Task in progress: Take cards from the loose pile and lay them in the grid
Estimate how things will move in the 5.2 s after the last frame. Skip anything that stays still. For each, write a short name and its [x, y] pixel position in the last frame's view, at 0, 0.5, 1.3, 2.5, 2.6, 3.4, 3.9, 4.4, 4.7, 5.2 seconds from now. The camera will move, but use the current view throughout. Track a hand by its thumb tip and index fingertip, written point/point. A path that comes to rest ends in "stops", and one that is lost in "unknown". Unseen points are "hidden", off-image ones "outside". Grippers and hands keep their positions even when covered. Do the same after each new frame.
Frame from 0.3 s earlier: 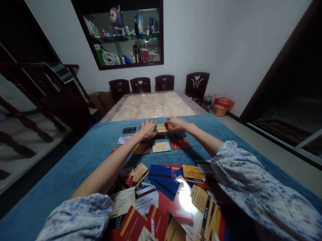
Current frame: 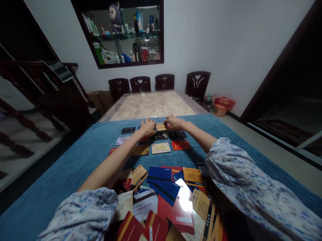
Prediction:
left hand: [155, 132]/[155, 129] [154, 132]/[155, 130] [154, 132]/[154, 131] [153, 131]/[155, 131] [153, 132]/[155, 132] [151, 161]/[155, 157] [150, 174]/[156, 167] [145, 181]/[157, 175] [146, 180]/[156, 176] [150, 172]/[155, 171]
right hand: [167, 130]/[166, 128] [166, 130]/[165, 128] [166, 130]/[164, 128] [168, 128]/[166, 128] [169, 129]/[168, 131] [168, 153]/[166, 154] [169, 178]/[166, 167] [168, 183]/[165, 171] [169, 181]/[165, 171] [169, 174]/[167, 171]

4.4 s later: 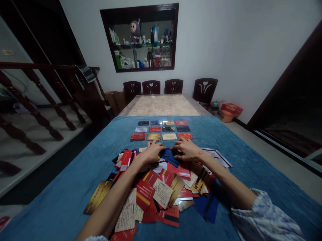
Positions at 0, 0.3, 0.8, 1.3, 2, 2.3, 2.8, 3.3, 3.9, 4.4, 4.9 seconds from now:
blue card: [169, 153] [169, 152] [168, 151] [168, 145] [168, 144] [169, 145] [169, 142] [168, 143] [166, 143] [161, 135] [157, 128]
left hand: [158, 156]/[166, 154] [158, 155]/[165, 154] [161, 151]/[165, 151] [159, 146]/[165, 145] [159, 148]/[165, 142] [159, 149]/[165, 140] [161, 150]/[164, 138] [160, 149]/[164, 139] [158, 148]/[163, 141] [154, 140]/[157, 136] [151, 132]/[155, 128]
right hand: [175, 158]/[172, 152] [175, 157]/[173, 152] [175, 152]/[174, 151] [177, 145]/[174, 145] [176, 147]/[172, 141] [175, 148]/[171, 140] [172, 146]/[172, 137] [172, 148]/[171, 138] [171, 149]/[170, 141] [167, 141]/[166, 135] [163, 132]/[163, 128]

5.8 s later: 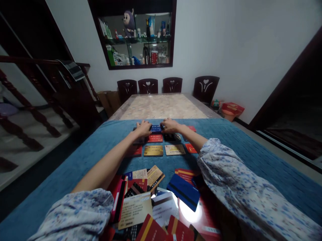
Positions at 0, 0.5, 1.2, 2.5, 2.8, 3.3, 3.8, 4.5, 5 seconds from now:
left hand: [150, 132]/[152, 128] [150, 132]/[152, 130] [149, 134]/[151, 131] [153, 134]/[156, 129] [159, 142]/[163, 136] [184, 157]/[188, 152] [215, 179]/[214, 174] [225, 180]/[219, 179] [223, 172]/[220, 175]
right hand: [162, 132]/[160, 127] [163, 132]/[160, 128] [163, 131]/[162, 129] [172, 128]/[171, 129] [182, 133]/[182, 136] [207, 147]/[207, 150] [232, 170]/[226, 167] [249, 182]/[228, 170] [240, 173]/[230, 169]

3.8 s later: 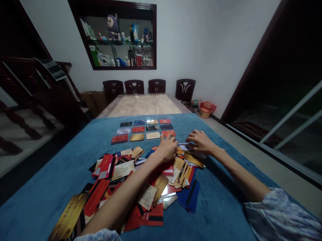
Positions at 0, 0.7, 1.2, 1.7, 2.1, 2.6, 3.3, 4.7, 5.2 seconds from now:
lavender-white card: [186, 147] [189, 147] [188, 146] [186, 141] [186, 139] [186, 136] [181, 138] [176, 139] [167, 140]
left hand: [177, 150]/[177, 148] [184, 151]/[181, 152] [183, 145]/[182, 149] [178, 142]/[179, 146] [177, 142]/[179, 145] [178, 139]/[181, 135] [172, 140]/[177, 136] [169, 143]/[171, 138] [161, 145]/[162, 140]
right hand: [189, 145]/[187, 144] [198, 151]/[189, 146] [193, 145]/[189, 145] [193, 143]/[190, 143] [193, 139]/[190, 139] [189, 134]/[185, 134] [183, 139]/[179, 136] [182, 143]/[180, 135] [174, 145]/[171, 136]

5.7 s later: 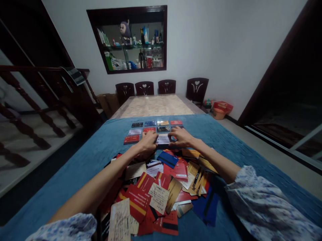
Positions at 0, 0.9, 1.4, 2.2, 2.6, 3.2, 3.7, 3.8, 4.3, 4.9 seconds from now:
lavender-white card: [163, 139] [137, 130] stops
left hand: [155, 145]/[158, 141] [131, 135]/[134, 131] [129, 135]/[132, 132] [128, 137]/[131, 135] [127, 137]/[131, 134] [126, 138]/[131, 132] [140, 138]/[144, 133] [143, 139]/[147, 135] [169, 148]/[172, 146] [203, 161]/[204, 159]
right hand: [170, 145]/[169, 139] [144, 134]/[144, 131] [141, 135]/[141, 131] [141, 134]/[141, 132] [141, 134]/[141, 131] [156, 131]/[154, 131] [175, 136]/[172, 135] [178, 136]/[176, 137] [194, 147]/[192, 147] [210, 157]/[206, 155]

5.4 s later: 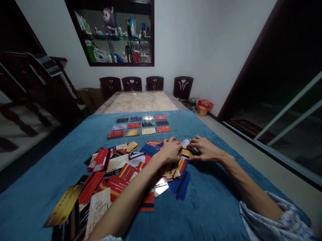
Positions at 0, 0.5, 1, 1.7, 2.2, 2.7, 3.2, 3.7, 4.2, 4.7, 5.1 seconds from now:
gold card with black stripe: [187, 153] [186, 152] [185, 146] [186, 141] [187, 141] [185, 144] [181, 142] [181, 141] [180, 142] [172, 142] [158, 140]
left hand: [179, 155]/[182, 154] [180, 152]/[180, 154] [175, 145]/[179, 149] [174, 142]/[181, 142] [176, 142]/[180, 137] [174, 146]/[181, 142] [170, 144]/[176, 139] [170, 145]/[175, 137] [171, 146]/[174, 139] [164, 145]/[167, 142] [152, 145]/[153, 142]
right hand: [187, 160]/[187, 152] [190, 153]/[188, 153] [191, 146]/[188, 148] [190, 143]/[189, 145] [191, 139]/[189, 139] [186, 142]/[183, 142] [186, 145]/[180, 138] [186, 146]/[182, 135] [185, 147]/[182, 136] [178, 146]/[174, 138] [164, 145]/[162, 138]

